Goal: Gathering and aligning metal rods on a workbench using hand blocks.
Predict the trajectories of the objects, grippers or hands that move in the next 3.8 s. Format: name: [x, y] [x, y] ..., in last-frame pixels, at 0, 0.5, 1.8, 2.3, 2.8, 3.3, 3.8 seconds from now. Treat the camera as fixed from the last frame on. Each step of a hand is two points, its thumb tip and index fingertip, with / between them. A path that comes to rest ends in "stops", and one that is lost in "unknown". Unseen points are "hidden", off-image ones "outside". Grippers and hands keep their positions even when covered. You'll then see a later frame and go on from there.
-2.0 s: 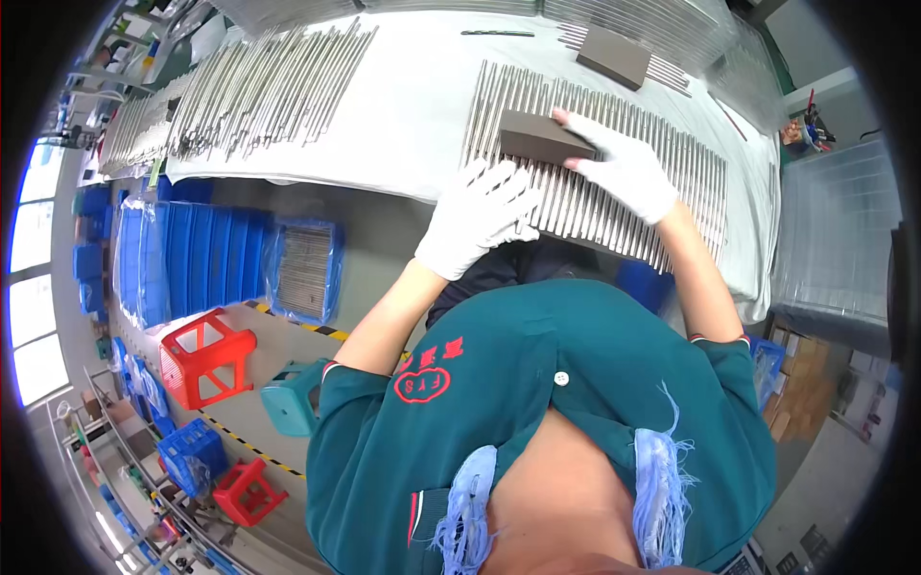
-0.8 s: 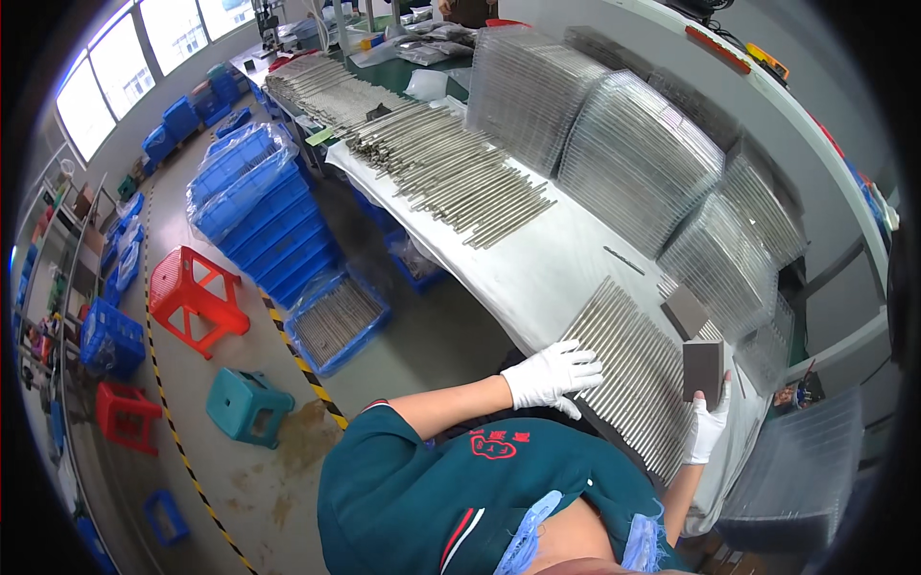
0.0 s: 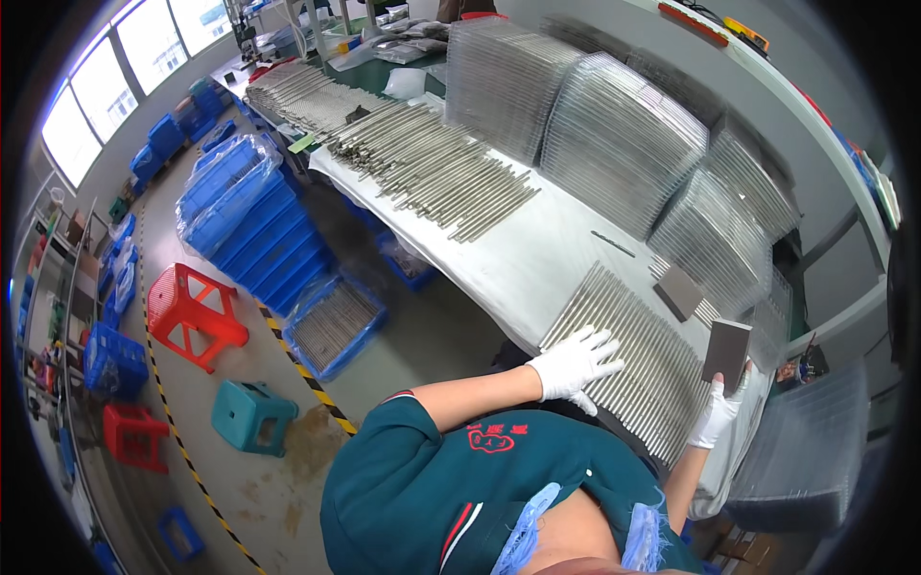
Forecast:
dark brown sanding block: [725, 352] [762, 372] stops
right hand: [719, 374]/[748, 360] [754, 383]/[770, 388] stops

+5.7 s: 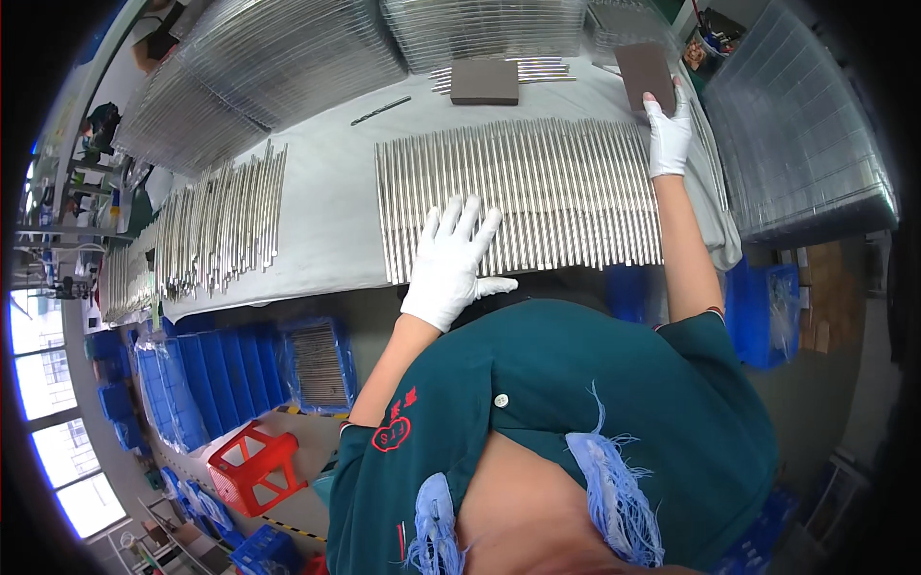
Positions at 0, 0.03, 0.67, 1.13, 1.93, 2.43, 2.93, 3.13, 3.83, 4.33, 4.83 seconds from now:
dark brown sanding block: [646, 76] [646, 76] [648, 76] [648, 77] [647, 75] [648, 72] [650, 72] [651, 72] [649, 66] stops
left hand: [507, 284]/[491, 210] [509, 285]/[494, 209] [513, 282]/[497, 211] [512, 282]/[497, 211] [547, 290]/[549, 216] [610, 271]/[621, 219] [609, 257]/[624, 212] [610, 253]/[627, 219] [621, 258]/[626, 209] [424, 186]/[399, 177] [432, 180]/[411, 160]
right hand: [645, 91]/[673, 78] [645, 90]/[673, 77] [649, 91]/[674, 77] [648, 91]/[673, 77] [645, 90]/[671, 77] [646, 88]/[674, 75] [649, 87]/[674, 75] [650, 88]/[675, 75] [653, 85]/[673, 73] [660, 75]/[674, 63] [652, 84]/[644, 63]

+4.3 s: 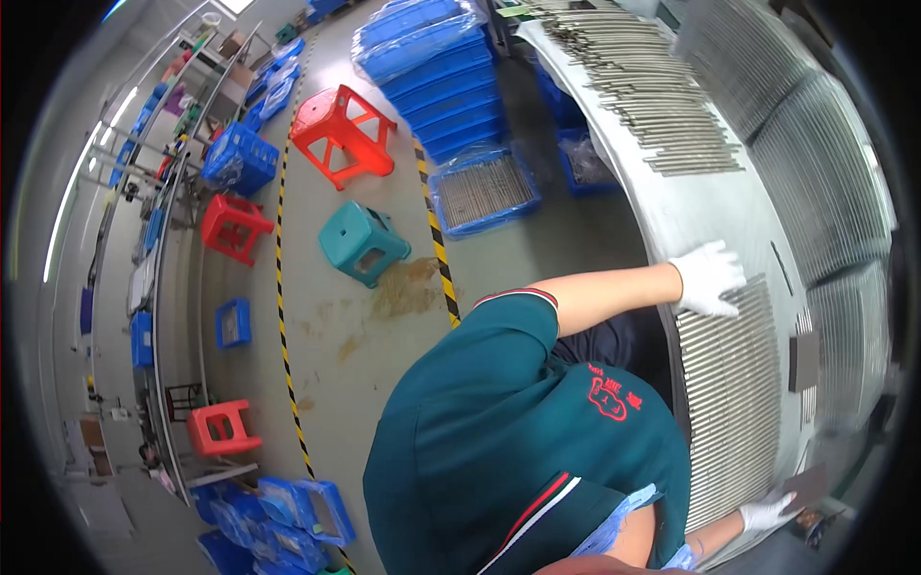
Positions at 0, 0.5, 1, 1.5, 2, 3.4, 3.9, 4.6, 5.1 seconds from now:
dark brown sanding block: [806, 487] [805, 490] [804, 492] [798, 493] [795, 490] [799, 471] [795, 506] stops
left hand: [734, 319]/[735, 289] [739, 326]/[748, 300] [738, 330]/[745, 305] [733, 327]/[743, 300] [728, 321]/[740, 293] [732, 319]/[739, 287] [735, 246]/[739, 243] stops
right hand: [795, 495]/[801, 504] [792, 490]/[806, 481] [793, 495]/[800, 510] [786, 499]/[791, 508] [785, 497]/[791, 507] [789, 478]/[798, 486] [786, 505]/[789, 527] stops

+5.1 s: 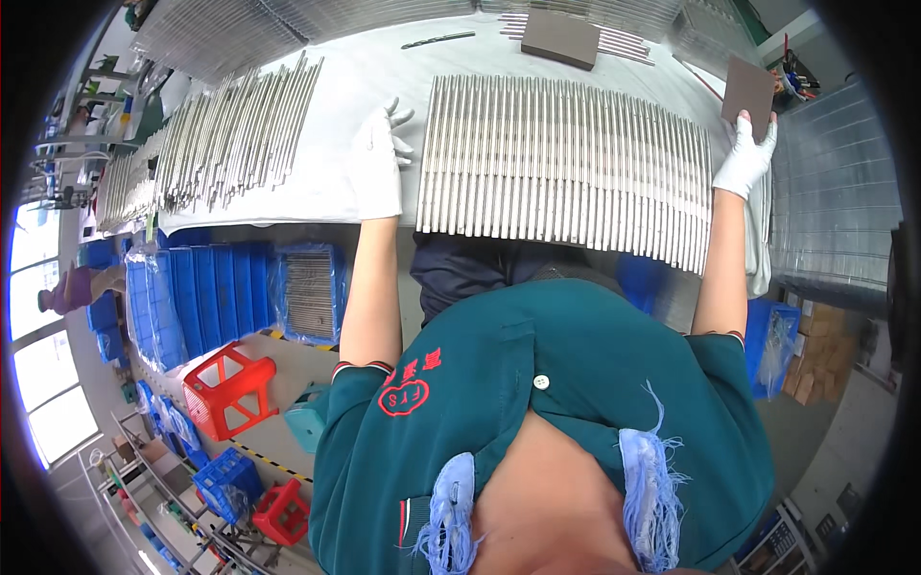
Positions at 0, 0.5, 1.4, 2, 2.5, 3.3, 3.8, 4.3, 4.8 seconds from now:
left hand: [379, 114]/[394, 102] [364, 112]/[397, 103] [392, 106]/[419, 100] [395, 109]/[421, 103] unknown

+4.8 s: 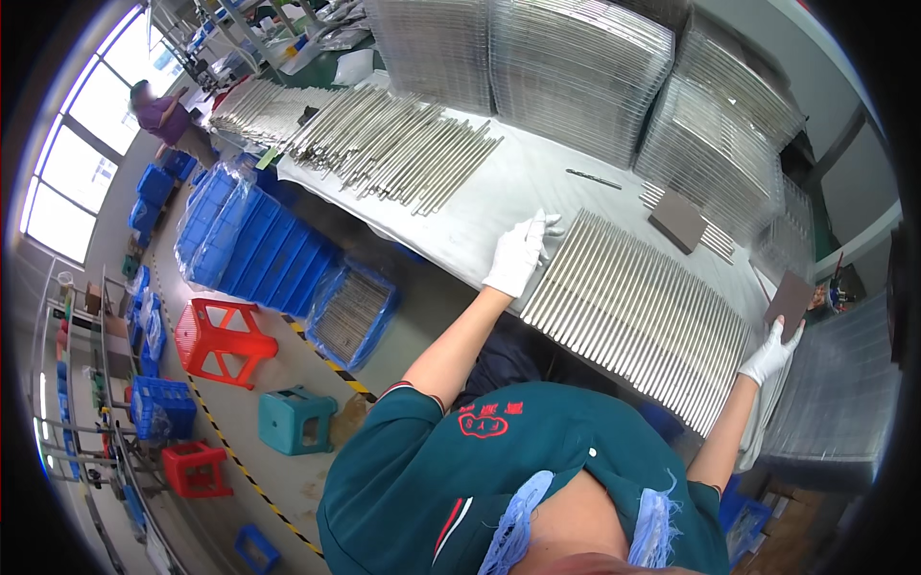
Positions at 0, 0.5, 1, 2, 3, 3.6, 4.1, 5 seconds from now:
left hand: [540, 214]/[557, 220] [544, 214]/[559, 220] [545, 214]/[560, 219] [545, 215]/[559, 222] [527, 207]/[542, 213] [525, 206]/[539, 212] [525, 207]/[538, 212] [667, 408]/[700, 386]

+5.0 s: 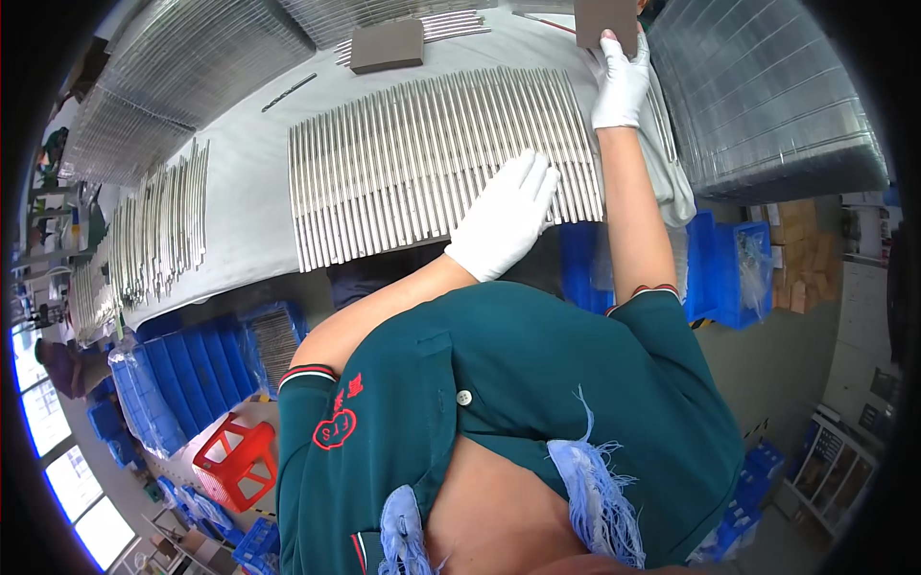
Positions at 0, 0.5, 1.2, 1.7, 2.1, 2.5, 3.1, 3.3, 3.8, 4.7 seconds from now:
dark brown sanding block: [606, 22] [555, 98] [560, 104] [538, 105] [528, 102] [524, 62] [572, 22] [587, 22] [592, 30] [593, 31]
left hand: [537, 216]/[552, 169] [551, 227]/[544, 205] [551, 230]/[540, 212] [551, 229]/[550, 205] [551, 232]/[554, 204] [553, 233]/[551, 203] [554, 229]/[556, 202] [478, 200]/[464, 155] [370, 273]/[328, 200] [360, 268]/[312, 207]
right hand: [604, 34]/[628, 22] [577, 108]/[565, 63] [580, 115]/[556, 76] [562, 117]/[546, 77] [556, 117]/[538, 73] [554, 81]/[556, 35] [574, 42]/[605, 18] [589, 42]/[622, 22] stops

